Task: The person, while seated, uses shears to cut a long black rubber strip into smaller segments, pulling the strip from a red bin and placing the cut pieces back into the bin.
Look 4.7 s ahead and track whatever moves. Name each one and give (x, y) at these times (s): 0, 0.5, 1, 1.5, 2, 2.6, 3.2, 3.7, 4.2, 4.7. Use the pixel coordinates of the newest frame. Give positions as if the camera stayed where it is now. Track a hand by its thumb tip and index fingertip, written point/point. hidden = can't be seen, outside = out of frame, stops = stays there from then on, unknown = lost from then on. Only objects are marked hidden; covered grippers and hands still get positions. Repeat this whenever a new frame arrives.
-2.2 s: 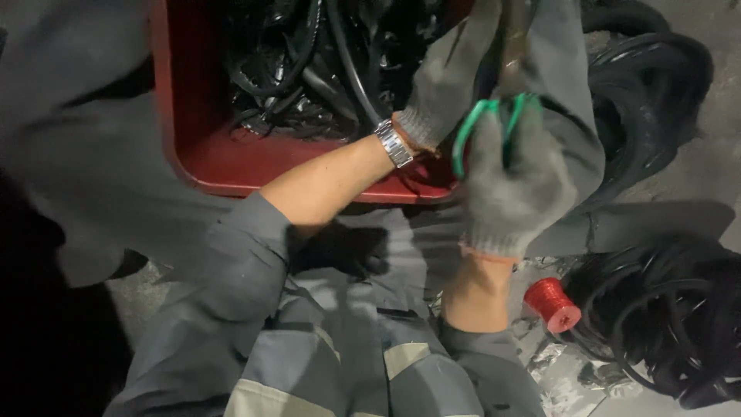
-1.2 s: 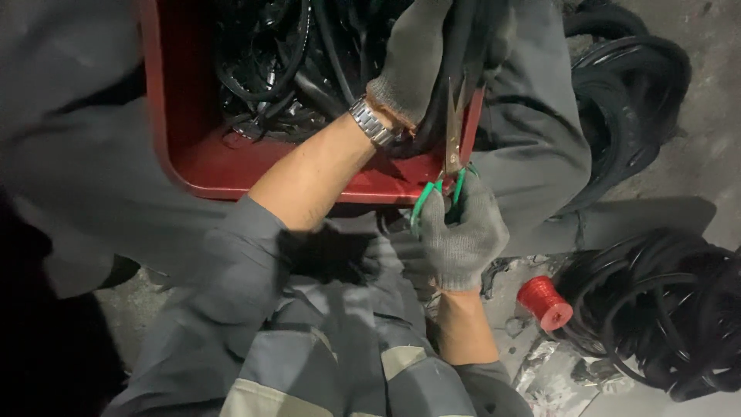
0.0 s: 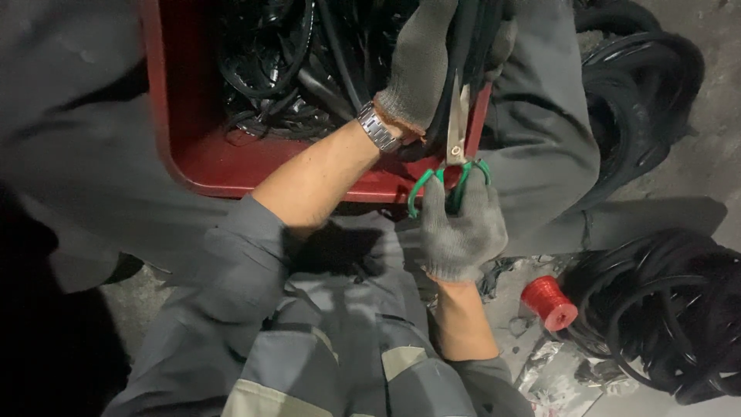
green-handled shears: (456, 153) (458, 140) (461, 150) (459, 129) (465, 120) (468, 126) (476, 114) (473, 114) (476, 134) (478, 162)
long black rubber strip: (470, 52) (473, 47) (471, 44) (473, 36) (467, 42) (475, 32) (470, 45) (474, 42) (484, 38) (493, 38)
left hand: outside/(503, 19) (463, 1)/(499, 14) outside/(492, 12) (441, 1)/(489, 7) outside/(493, 16) (486, 50)/outside (485, 46)/outside (481, 53)/outside (464, 14)/(495, 35) outside
right hand: (432, 178)/(466, 161) (433, 163)/(472, 146) (441, 176)/(474, 156) (431, 156)/(474, 136) (442, 149)/(477, 133) (445, 151)/(485, 137) (451, 148)/(487, 131) (449, 146)/(489, 130) (456, 167)/(491, 143) (453, 187)/(496, 162)

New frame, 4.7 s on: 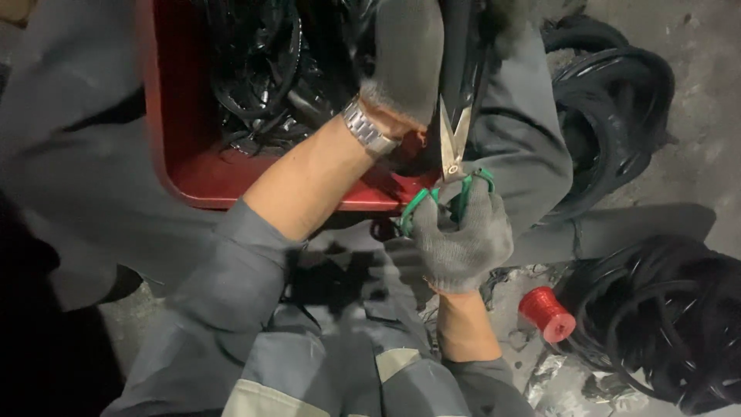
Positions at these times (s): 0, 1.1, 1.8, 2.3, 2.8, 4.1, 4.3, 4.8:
green-handled shears: (453, 169) (433, 162) (433, 160) (437, 154) (430, 154) (449, 140) (447, 128) (452, 116)
long black rubber strip: (462, 58) (424, 67) (427, 65) (432, 66) (428, 64) (443, 57) (443, 54) (433, 61)
left hand: (447, 11)/(448, 12) outside/(448, 42) (400, 11)/(452, 35) (406, 12)/(449, 46) (402, 12)/(445, 49) (415, 32)/(454, 31) (417, 33)/(459, 51) (415, 33)/(463, 40)
right hand: (431, 195)/(469, 169) (419, 188)/(446, 165) (413, 184)/(442, 167) (415, 180)/(442, 169) (413, 182)/(438, 163) (433, 170)/(465, 146) (425, 158)/(466, 137) (435, 151)/(465, 133)

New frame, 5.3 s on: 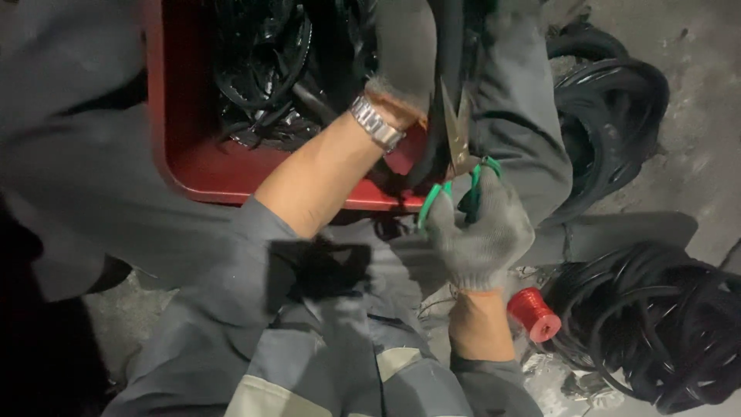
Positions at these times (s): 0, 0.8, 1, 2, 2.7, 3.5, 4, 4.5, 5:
green-handled shears: (461, 160) (434, 154) (436, 153) (439, 147) (441, 149) (449, 132) (453, 130) (455, 120) (461, 136)
long black rubber strip: (455, 58) (443, 61) (442, 63) (445, 63) (439, 62) (442, 59) (450, 55) (447, 51) (445, 62)
left hand: (439, 9)/outside (411, 28)/(426, 8) (422, 28)/(432, 18) (417, 24)/(439, 38) (409, 18)/(449, 33) (416, 16)/(481, 34) (440, 36)/(458, 21) (425, 21)/(479, 59) (423, 42)/(427, 10)
right hand: (442, 185)/(476, 166) (409, 179)/(447, 153) (412, 177)/(447, 154) (411, 172)/(445, 150) (421, 181)/(452, 155) (426, 164)/(462, 144) (430, 159)/(456, 147) (429, 152)/(466, 139) (445, 168)/(467, 153)

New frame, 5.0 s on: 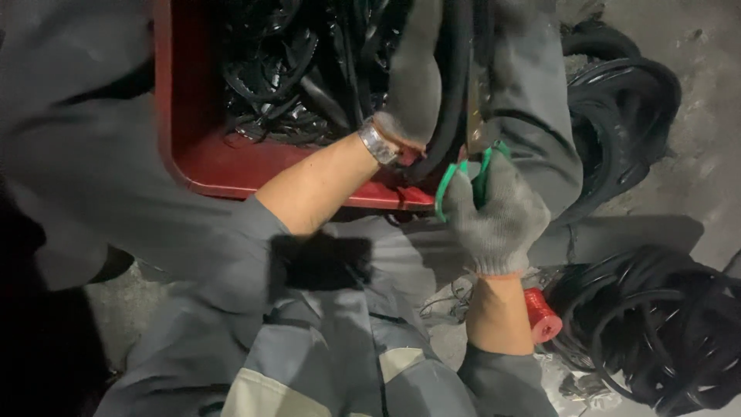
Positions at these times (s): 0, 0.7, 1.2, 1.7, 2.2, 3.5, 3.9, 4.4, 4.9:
green-handled shears: (476, 134) (457, 155) (431, 164) (435, 149) (436, 142) (445, 148) (448, 139) (455, 129) (461, 135)
long black rubber strip: (463, 58) (467, 57) (447, 62) (443, 61) (445, 58) (452, 57) (457, 54) (461, 46) (468, 43)
left hand: (441, 36)/(446, 4) (437, 20)/outside (425, 17)/outside (419, 24)/(421, 7) (425, 25)/(431, 9) (428, 33)/(440, 11) (440, 24)/(460, 18) (456, 24)/(460, 10) (440, 20)/(477, 33)
right hand: (458, 167)/(481, 152) (427, 183)/(457, 165) (406, 187)/(433, 164) (408, 172)/(440, 148) (408, 167)/(444, 148) (418, 176)/(449, 151) (416, 166)/(448, 147) (428, 154)/(462, 140) (434, 164)/(464, 154)

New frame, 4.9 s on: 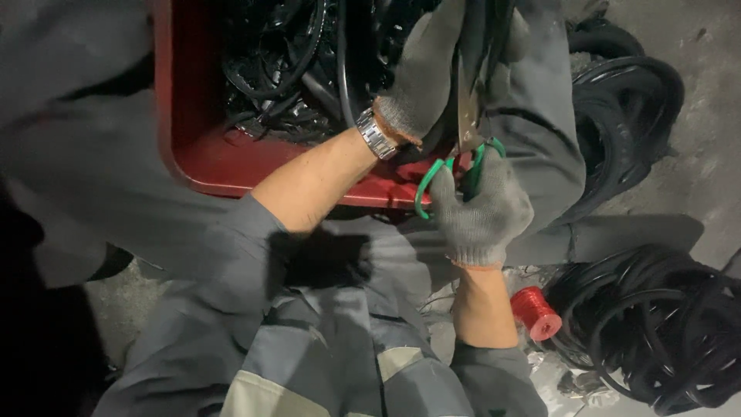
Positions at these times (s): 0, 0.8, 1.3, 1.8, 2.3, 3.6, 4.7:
green-handled shears: (468, 134) (480, 118) (478, 116) (487, 107) (476, 130) (464, 137) (478, 125)
long black rubber strip: (477, 41) (472, 43) (481, 36) (477, 41) (458, 46) (489, 41) (499, 43)
left hand: (450, 16)/(486, 31) (463, 29)/(478, 19) (457, 54)/(467, 34) (466, 54)/(470, 29) outside/(473, 13) (470, 10)/(500, 9) (491, 50)/outside
right hand: (440, 163)/(471, 154) (456, 149)/(481, 144) (453, 153)/(490, 136) (457, 144)/(498, 125) (461, 171)/(494, 144) (437, 160)/(462, 154) (445, 150)/(473, 142)

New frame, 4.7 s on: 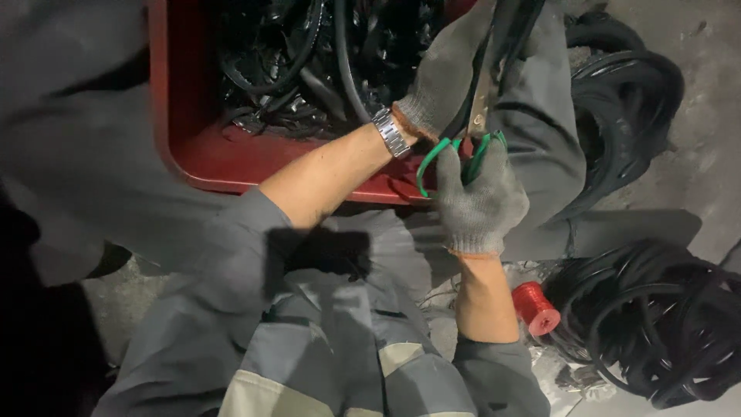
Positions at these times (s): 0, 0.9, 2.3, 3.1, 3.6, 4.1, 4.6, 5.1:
green-handled shears: (477, 122) (483, 120) (484, 156) (471, 135) (474, 135) (481, 125) (483, 131) (495, 117)
long black rubber strip: (498, 41) (499, 43) (533, 50) (502, 46) (505, 48) (508, 46) (511, 44) (517, 42)
left hand: (489, 48)/outside (477, 49)/(484, 19) (519, 5)/outside (490, 25)/(508, 23) (506, 51)/outside (502, 63)/outside (505, 62)/(511, 4) (499, 71)/(511, 24)
right hand: (445, 147)/(473, 138) (447, 143)/(480, 146) (448, 175)/(480, 169) (442, 154)/(461, 148) (444, 154)/(469, 152) (448, 148)/(473, 145) (452, 155)/(476, 164) (462, 142)/(493, 135)

